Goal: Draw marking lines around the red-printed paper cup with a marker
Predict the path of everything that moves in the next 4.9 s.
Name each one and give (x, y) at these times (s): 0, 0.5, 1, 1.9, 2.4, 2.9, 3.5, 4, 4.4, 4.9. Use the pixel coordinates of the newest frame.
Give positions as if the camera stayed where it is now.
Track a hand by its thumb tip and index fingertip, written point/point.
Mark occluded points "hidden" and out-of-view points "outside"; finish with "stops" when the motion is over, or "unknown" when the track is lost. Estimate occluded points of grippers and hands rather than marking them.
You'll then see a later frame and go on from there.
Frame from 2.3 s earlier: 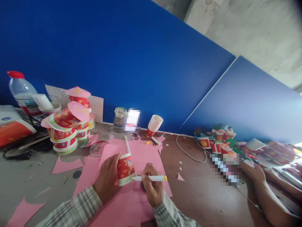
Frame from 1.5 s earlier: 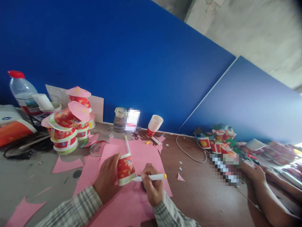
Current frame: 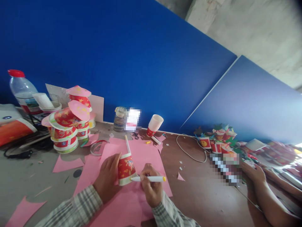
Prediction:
white marker with yellow end: (149, 179) (148, 179) (148, 179) (151, 176) (150, 176) (150, 176) (150, 177) (151, 174) (143, 177) (146, 173)
right hand: (143, 175)/(142, 181) (143, 174)/(142, 180) (142, 175)/(141, 181) (146, 172)/(145, 178) (145, 171)/(144, 177) (145, 172)/(144, 178) (145, 173)/(144, 180) (144, 170)/(141, 163) (136, 178)/(136, 164) (140, 174)/(142, 161)

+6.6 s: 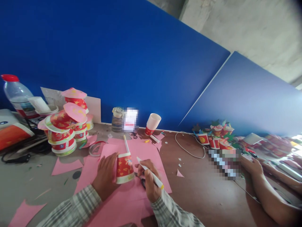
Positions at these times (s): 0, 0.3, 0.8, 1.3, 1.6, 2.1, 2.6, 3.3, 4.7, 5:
white marker with yellow end: (150, 173) (150, 176) (137, 182) (135, 178) (137, 173) (136, 172) (152, 165) (146, 170) stops
right hand: (148, 172)/(141, 165) (143, 172)/(141, 163) (129, 182)/(126, 173) (131, 178)/(125, 170) (133, 173)/(129, 165) (133, 174)/(129, 165) (147, 165)/(142, 157) (143, 168)/(136, 168) (142, 168)/(135, 170) (142, 167)/(135, 170)

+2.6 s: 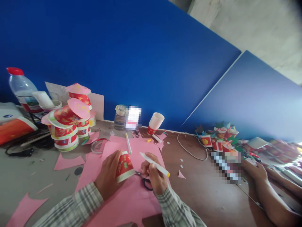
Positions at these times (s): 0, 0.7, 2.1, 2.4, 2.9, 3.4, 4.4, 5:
white marker with yellow end: (155, 165) (149, 170) stops
right hand: (150, 164)/(144, 156) (146, 167)/(138, 167) stops

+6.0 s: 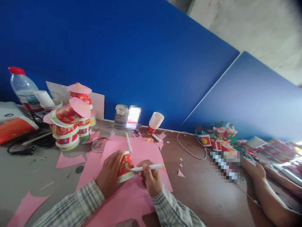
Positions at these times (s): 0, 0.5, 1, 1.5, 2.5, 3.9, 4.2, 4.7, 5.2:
white marker with yellow end: (148, 167) (150, 165) (148, 169) (147, 170) (148, 167) (148, 169) (153, 164) (150, 174) (143, 176)
right hand: (145, 165)/(138, 168) (149, 162)/(141, 166) (145, 167)/(139, 170) (142, 167)/(137, 170) (144, 165)/(140, 170) (143, 165)/(139, 170) (149, 162)/(144, 161) (143, 169)/(142, 162) (138, 174)/(137, 164)

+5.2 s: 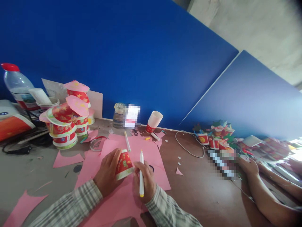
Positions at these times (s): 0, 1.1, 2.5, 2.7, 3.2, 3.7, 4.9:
left hand: (129, 173)/(121, 150) (129, 173)/(116, 147) (128, 171)/(119, 148) stops
right hand: (137, 173)/(135, 163) (137, 168)/(135, 160) (139, 171)/(131, 168) stops

